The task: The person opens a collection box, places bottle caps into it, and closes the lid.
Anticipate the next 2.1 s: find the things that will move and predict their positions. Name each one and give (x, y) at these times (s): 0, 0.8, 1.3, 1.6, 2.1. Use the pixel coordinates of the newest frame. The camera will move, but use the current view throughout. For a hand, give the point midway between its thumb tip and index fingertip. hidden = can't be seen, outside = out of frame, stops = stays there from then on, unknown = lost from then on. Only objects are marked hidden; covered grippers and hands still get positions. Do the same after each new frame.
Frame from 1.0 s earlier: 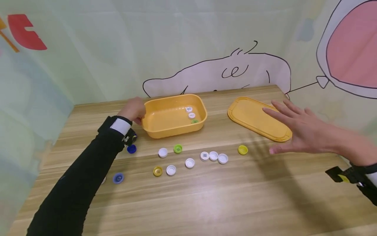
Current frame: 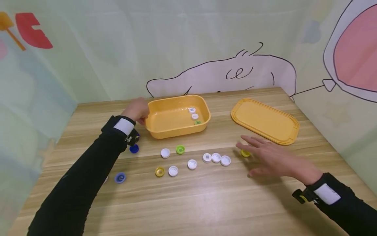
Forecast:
yellow bottle cap: (246, 153) (244, 154) (242, 149) (239, 137) (224, 113)
right hand: (246, 159) (243, 156) (240, 151) (238, 142) (226, 119)

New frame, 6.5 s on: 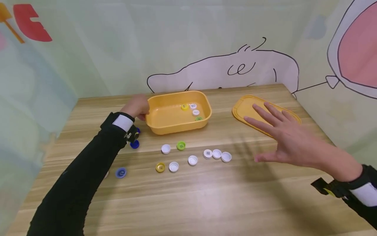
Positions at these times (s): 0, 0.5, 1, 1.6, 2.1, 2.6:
white bottle cap with teal logo: (226, 157) (226, 157) (226, 157) (225, 155) (232, 145) (225, 109)
right hand: (252, 140) (245, 161) (231, 157) (226, 153) (231, 147) (225, 114)

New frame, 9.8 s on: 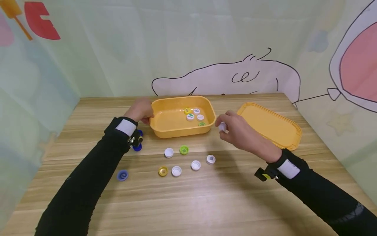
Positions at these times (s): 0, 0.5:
white bottle cap: (223, 127) (214, 108)
right hand: (223, 130) (215, 114)

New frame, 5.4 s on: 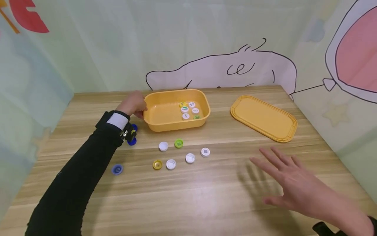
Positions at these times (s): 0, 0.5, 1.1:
right hand: (260, 180) (229, 174) (205, 153)

